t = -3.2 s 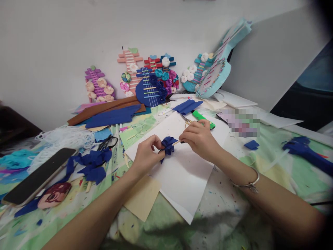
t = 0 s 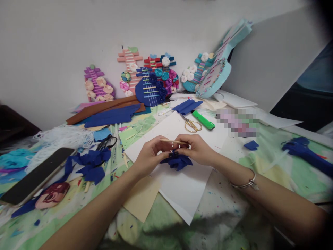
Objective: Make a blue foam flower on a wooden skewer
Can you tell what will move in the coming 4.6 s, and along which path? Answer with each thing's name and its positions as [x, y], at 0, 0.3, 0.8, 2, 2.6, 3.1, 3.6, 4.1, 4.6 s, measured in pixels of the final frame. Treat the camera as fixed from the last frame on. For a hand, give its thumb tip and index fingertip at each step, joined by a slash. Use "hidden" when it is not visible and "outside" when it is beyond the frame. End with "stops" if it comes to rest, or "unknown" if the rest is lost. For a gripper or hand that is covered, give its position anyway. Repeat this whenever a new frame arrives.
blue foam flower: [178, 160] [179, 163] [179, 164] [178, 167] [171, 166] [173, 164] [175, 159] stops
wooden skewer: [174, 142] [174, 144] [174, 146] [175, 149] [171, 156] [174, 154] [176, 152] [179, 152] [181, 150]
left hand: [175, 153]/[174, 147] [175, 155]/[176, 152] [176, 159]/[177, 154] [176, 161]/[174, 158] [173, 156]/[168, 155] [173, 156]/[168, 154] [174, 156]/[170, 148] [171, 155]/[168, 146] [170, 156]/[168, 147]
right hand: [176, 151]/[177, 151] [176, 152]/[178, 152] [176, 152]/[178, 153] [177, 156]/[178, 156] [176, 159]/[173, 153] [176, 158]/[177, 153] [175, 155]/[179, 152] [173, 155]/[178, 153] [175, 153]/[179, 153]

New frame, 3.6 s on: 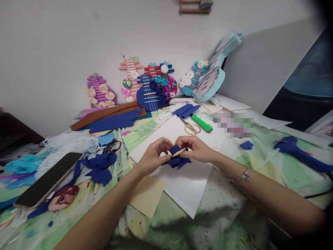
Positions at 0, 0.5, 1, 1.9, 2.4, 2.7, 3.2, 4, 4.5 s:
wooden skewer: [178, 153] [181, 153] [183, 151] [182, 149] [179, 153] [178, 154] [171, 149] [173, 144] [176, 144]
left hand: [177, 156]/[173, 149] [174, 155]/[171, 148] [172, 156]/[171, 149] [172, 155]/[170, 149] [172, 157]/[171, 150] [176, 157]/[173, 152] [176, 152]/[172, 149] [174, 149]/[172, 143] [172, 147]/[171, 144]
right hand: [178, 155]/[181, 152] [176, 156]/[181, 153] [177, 154]/[181, 154] [178, 153]/[178, 153] [180, 152]/[179, 152] [179, 153]/[176, 151] [179, 145]/[178, 147] [178, 141]/[181, 144] [178, 142]/[180, 143]

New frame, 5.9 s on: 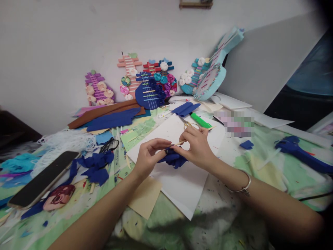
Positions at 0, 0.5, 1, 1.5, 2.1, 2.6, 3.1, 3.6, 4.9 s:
wooden skewer: [178, 144] [179, 144] [179, 144] [180, 144] [179, 145] [180, 144] [181, 143] [182, 142] [191, 138]

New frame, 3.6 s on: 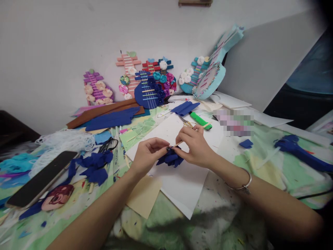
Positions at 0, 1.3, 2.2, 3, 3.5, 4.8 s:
blue foam flower: [172, 158] [172, 159] [170, 150] [173, 147] [172, 147] [183, 160]
wooden skewer: [182, 142] [190, 137] [167, 127] [162, 127] [162, 126] [177, 142]
left hand: [170, 150]/[169, 146] [168, 156]/[167, 148] [165, 148]/[161, 141] [167, 145]/[159, 139] [167, 143]/[158, 139] [176, 156]/[170, 148]
right hand: [174, 147]/[178, 145] [173, 150]/[178, 148] [170, 156]/[170, 143] [176, 151]/[170, 145] [177, 149]/[170, 144] [176, 140]/[177, 141]

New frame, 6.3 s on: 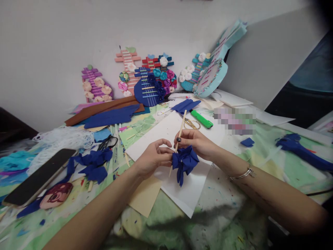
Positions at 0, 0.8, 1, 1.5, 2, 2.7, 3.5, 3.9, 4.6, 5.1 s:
blue foam flower: [184, 161] [181, 161] [180, 162] [178, 162] [177, 160] [181, 162] [180, 159] stops
wooden skewer: [177, 142] [180, 137] [182, 136] [183, 138] [186, 139] [184, 141] [188, 137] [189, 136] [192, 137] [192, 137]
left hand: [177, 157]/[171, 147] [176, 157]/[166, 148] [176, 157]/[167, 148] [175, 157]/[165, 150] [173, 154]/[164, 145] [176, 155]/[166, 146] [174, 153]/[167, 145] stops
right hand: [177, 141]/[177, 142] [176, 147]/[173, 146] [176, 148]/[173, 147] [174, 150]/[173, 151] [174, 151]/[172, 152] [175, 151]/[174, 152] [178, 149]/[174, 148] [179, 148]/[175, 146] stops

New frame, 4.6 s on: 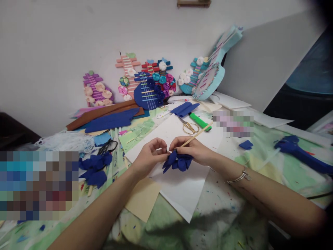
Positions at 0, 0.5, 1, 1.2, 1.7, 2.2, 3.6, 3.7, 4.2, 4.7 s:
left hand: [172, 157]/[165, 149] [172, 155]/[165, 148] [172, 156]/[165, 148] [172, 156]/[165, 149] [172, 156]/[165, 149] [165, 149]/[163, 145] [168, 147]/[170, 152] stops
right hand: [176, 152]/[171, 150] [176, 151]/[172, 148] [177, 152]/[171, 145] [177, 151]/[171, 144] [177, 152]/[171, 143] [177, 150]/[173, 141] [177, 148]/[174, 141] [177, 148]/[174, 141] [177, 147]/[174, 138] [177, 147]/[174, 137]

